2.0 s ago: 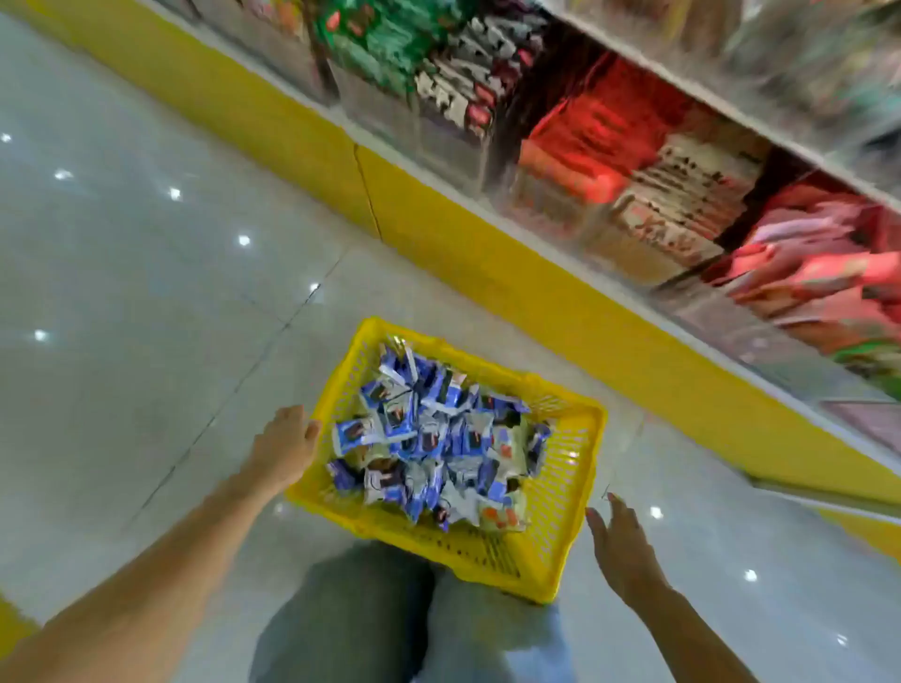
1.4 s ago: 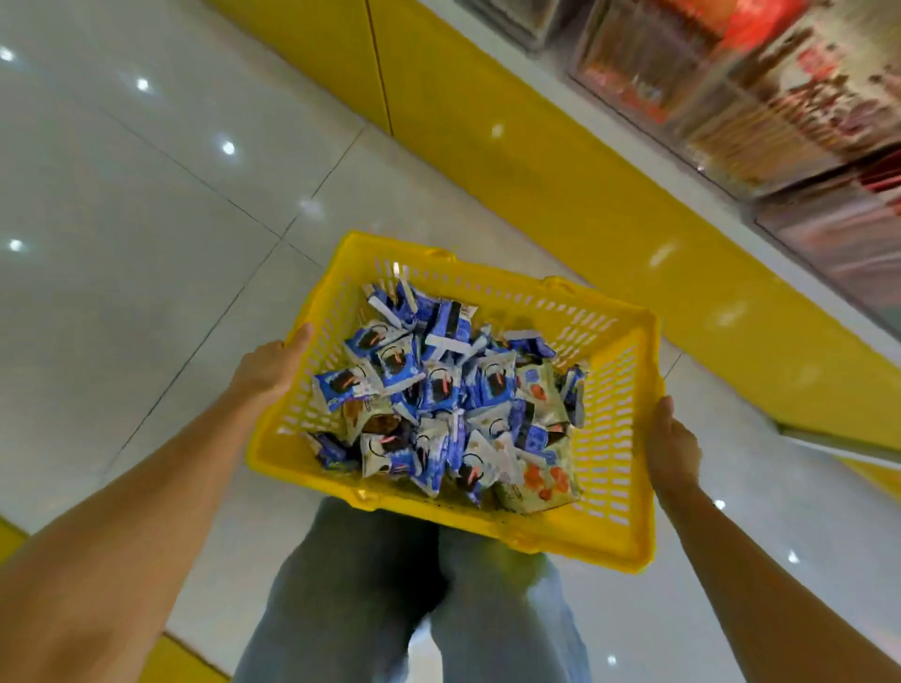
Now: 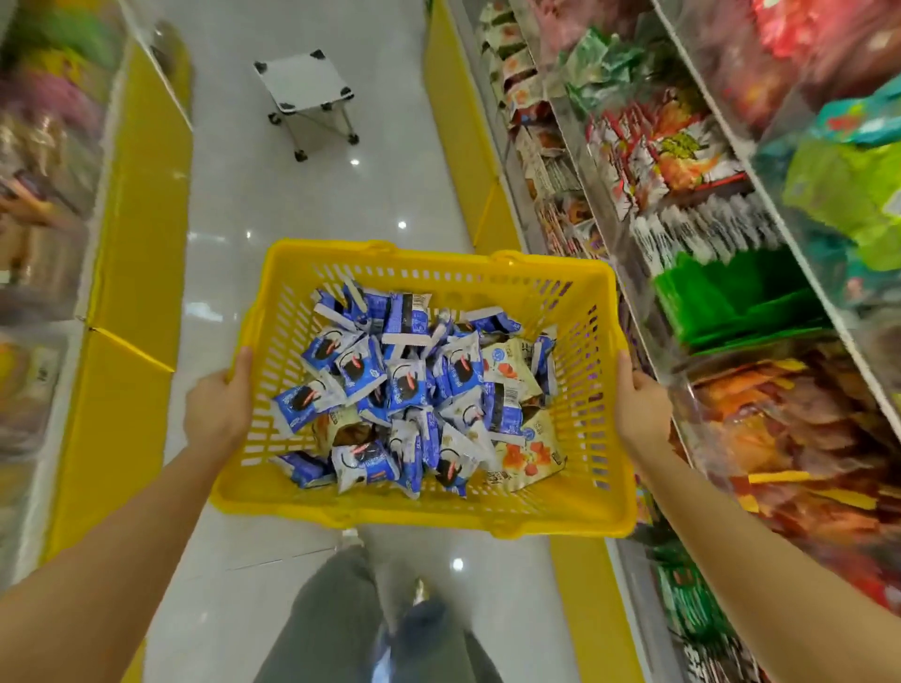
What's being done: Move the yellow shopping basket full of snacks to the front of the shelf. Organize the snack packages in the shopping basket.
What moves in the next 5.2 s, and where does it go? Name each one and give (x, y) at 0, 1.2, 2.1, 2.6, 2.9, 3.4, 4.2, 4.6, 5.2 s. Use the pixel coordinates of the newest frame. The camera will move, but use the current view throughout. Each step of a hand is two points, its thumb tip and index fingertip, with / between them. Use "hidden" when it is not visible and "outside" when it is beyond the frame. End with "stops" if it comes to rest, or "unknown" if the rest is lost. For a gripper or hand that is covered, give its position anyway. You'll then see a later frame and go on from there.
yellow shopping basket: (429, 390) outside outside outside outside outside (386, 29) (390, 63) (389, 69)
left hand: (243, 343)/(248, 395) outside outside outside outside outside outside/(369, 6) (382, 23)/(372, 35) (380, 25)/(376, 27)
right hand: (623, 353)/(625, 402) outside outside outside outside outside (419, 50)/(403, 54) (419, 89)/(408, 98) (419, 94)/(422, 106)

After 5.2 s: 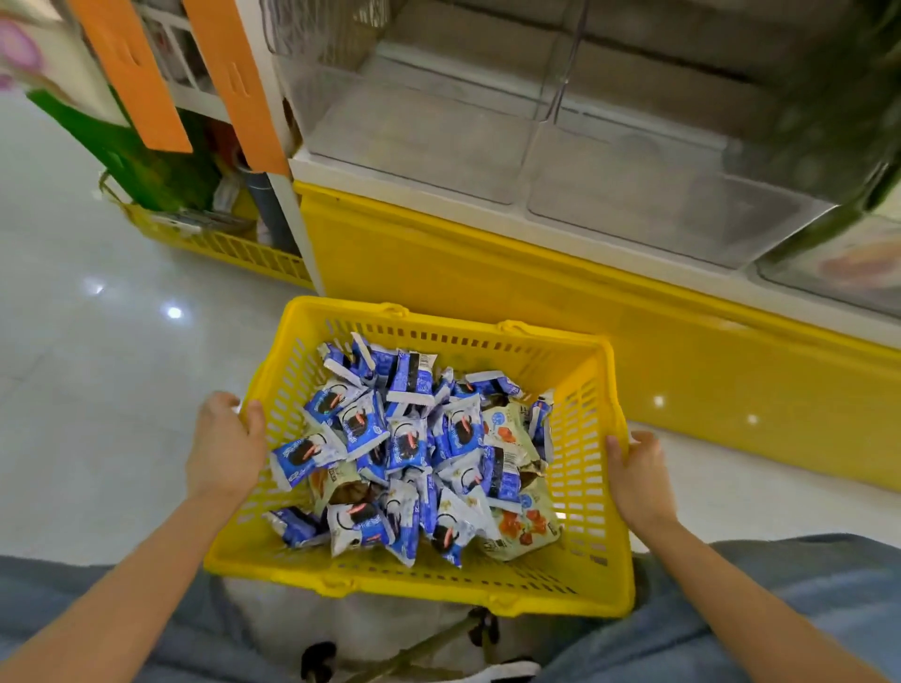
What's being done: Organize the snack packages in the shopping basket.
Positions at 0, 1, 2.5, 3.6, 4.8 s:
blue and white snack packet: hidden (466, 483) (528, 396) (527, 383) (559, 382)
blue and white snack packet: hidden (373, 496) (377, 476) (422, 437) (515, 388)
left hand: (250, 401)/(234, 409) (378, 467)/(383, 473) (392, 445)/(353, 426) (434, 415)/(405, 400) (517, 384)/(504, 370)
right hand: (614, 433)/(627, 439) (469, 475)/(494, 443) (520, 392)/(529, 399) (522, 386)/(547, 375) (564, 371)/(578, 368)

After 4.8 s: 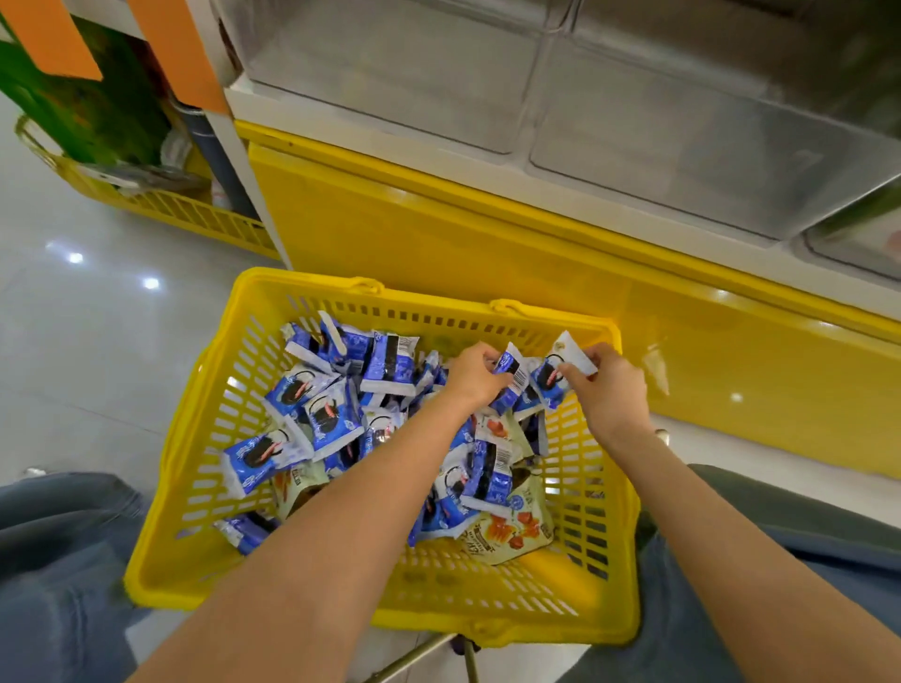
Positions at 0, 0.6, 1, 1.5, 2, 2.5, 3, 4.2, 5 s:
blue and white snack packet: (510, 377) (490, 383) (490, 383) (490, 383) (490, 383) hidden hidden hidden hidden
blue and white snack packet: (329, 415) (335, 417) (347, 428) (344, 411) (344, 444) (471, 366) hidden hidden hidden
blue and white snack packet: hidden (453, 493) (453, 493) (453, 493) (448, 506) (556, 372) stops
blue and white snack packet: (265, 453) (265, 453) (265, 453) (265, 453) (265, 453) (265, 453) (265, 453) (258, 442) (175, 446)
left hand: (512, 372)/(497, 355) (317, 414)/(299, 393) (355, 429)/(333, 399) (358, 418)/(330, 390) (354, 441)/(332, 413) (483, 363)/(461, 346) (379, 355)/(386, 326) (206, 429)/(234, 423) (167, 446)/(152, 430)
right hand: (566, 358)/(582, 354) (469, 468)/(485, 415) (468, 456)/(491, 433) (511, 415)/(520, 385) (441, 511)/(462, 489) (553, 374)/(575, 352) (492, 378)/(485, 353) (238, 452)/(243, 439) (240, 539)/(259, 521)

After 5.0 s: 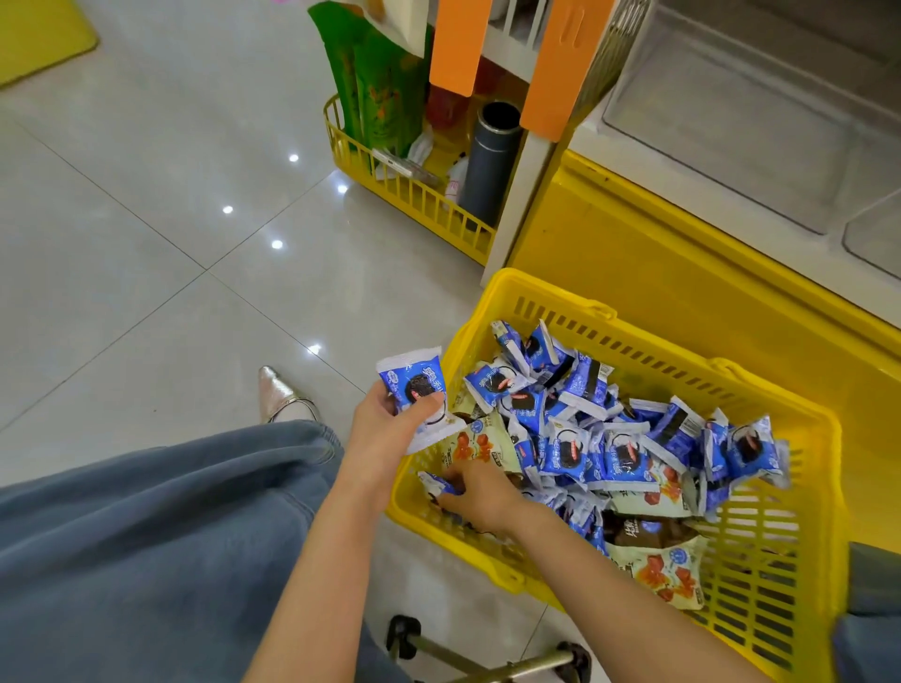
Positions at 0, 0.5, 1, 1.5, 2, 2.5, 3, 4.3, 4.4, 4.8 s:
blue and white snack packet: (420, 394) (430, 394) (495, 423) (465, 413) (497, 429) (714, 400) hidden hidden hidden hidden
blue and white snack packet: (439, 489) (468, 491) (519, 467) (487, 453) (521, 465) (736, 413) hidden hidden hidden hidden
blue and white snack packet: hidden hidden hidden (503, 515) (605, 475) (786, 430) (794, 441) stops
blue and white snack packet: hidden hidden hidden hidden hidden hidden (623, 451) (491, 406) (479, 405) (492, 437)
left hand: (441, 394)/(424, 377) (456, 396)/(435, 371) (553, 438)/(538, 411) (511, 422)/(498, 393) (553, 439)/(529, 420) (771, 411)/(727, 379) (636, 360)/(628, 320) (501, 397)/(506, 386) (490, 395)/(492, 384) (504, 419)/(503, 407)
right hand: (432, 492)/(439, 481) (458, 469)/(461, 461) (535, 438)/(531, 425) (494, 524)/(510, 494) (592, 472)/(604, 470) (792, 425)/(808, 428) (714, 407)/(708, 383) (534, 428)/(543, 420) (505, 457)/(533, 436) (571, 423)/(573, 407)

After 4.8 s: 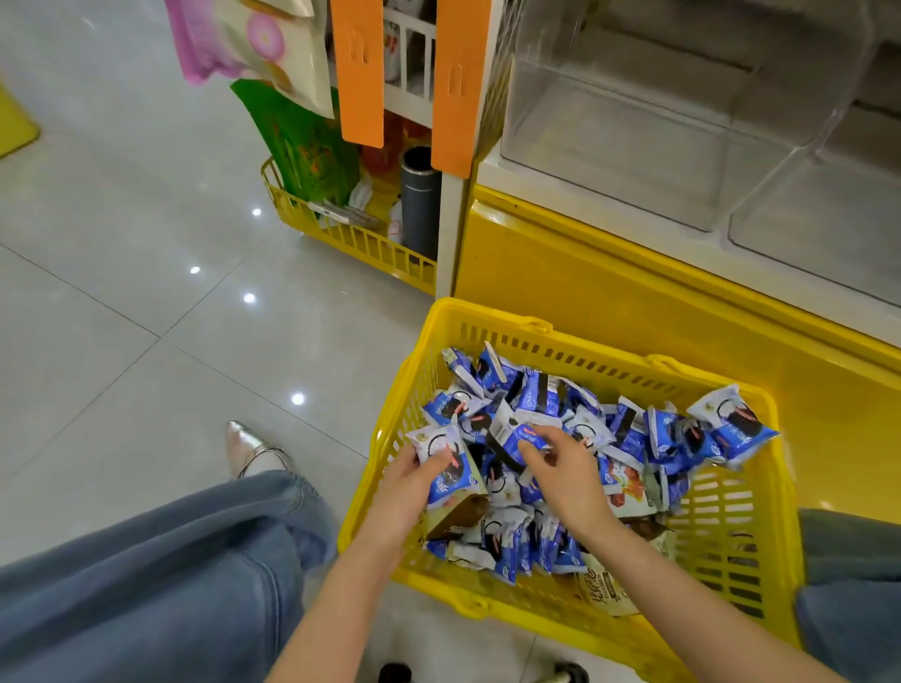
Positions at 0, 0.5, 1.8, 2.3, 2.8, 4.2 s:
blue and white snack packet: (732, 424) (732, 424) (697, 411) (736, 426) stops
blue and white snack packet: (446, 465) (433, 442) (634, 401) hidden hidden hidden
blue and white snack packet: (518, 439) (445, 467) (646, 415) hidden hidden hidden
blue and white snack packet: hidden hidden hidden hidden (491, 364) (344, 415)
left hand: (451, 445)/(451, 434) (448, 438)/(465, 431) (659, 393)/(609, 375) (528, 371)/(521, 343) (397, 415)/(399, 423) (342, 406)/(342, 400)
right hand: (521, 439)/(524, 422) (512, 491)/(510, 468) (695, 407)/(717, 387) (590, 404)/(594, 374) (491, 372)/(500, 372) (471, 339)/(476, 350)

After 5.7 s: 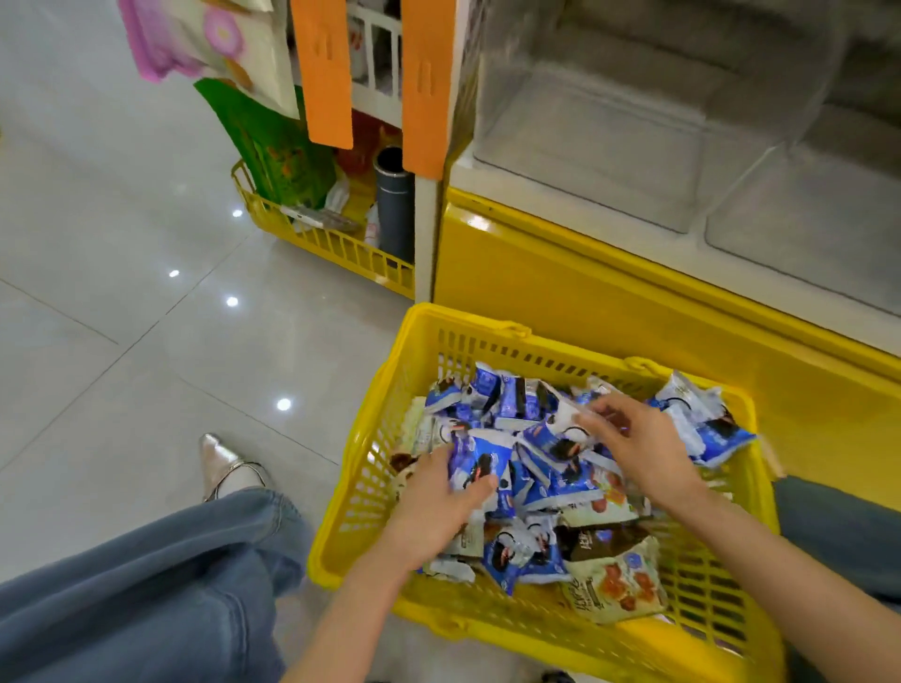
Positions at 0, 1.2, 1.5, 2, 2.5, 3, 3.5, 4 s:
blue and white snack packet: (560, 430) (601, 407) (601, 407) (601, 407) (601, 407) (601, 407) (601, 407) hidden
blue and white snack packet: (448, 569) (453, 566) (457, 545) (451, 492) (460, 494) (449, 490) (494, 458) (594, 394)
blue and white snack packet: (511, 552) (509, 556) (537, 561) (549, 490) (472, 480) (461, 479) (500, 446) (593, 392)
blue and white snack packet: hidden hidden hidden (544, 566) (544, 566) (528, 559) (589, 473) (651, 385)
left hand: (497, 472)/(476, 443) (467, 562)/(471, 542) (471, 533)/(481, 528) (463, 455)/(464, 458) (497, 478)/(473, 450) (483, 479)/(459, 449) (537, 441)/(469, 412) (612, 393)/(563, 367)
right hand: (574, 411)/(577, 419) (505, 544)/(530, 526) (538, 523)/(543, 532) (565, 458)/(553, 462) (530, 464)/(525, 460) (513, 563)/(520, 511) (581, 478)/(593, 457) (643, 383)/(662, 388)

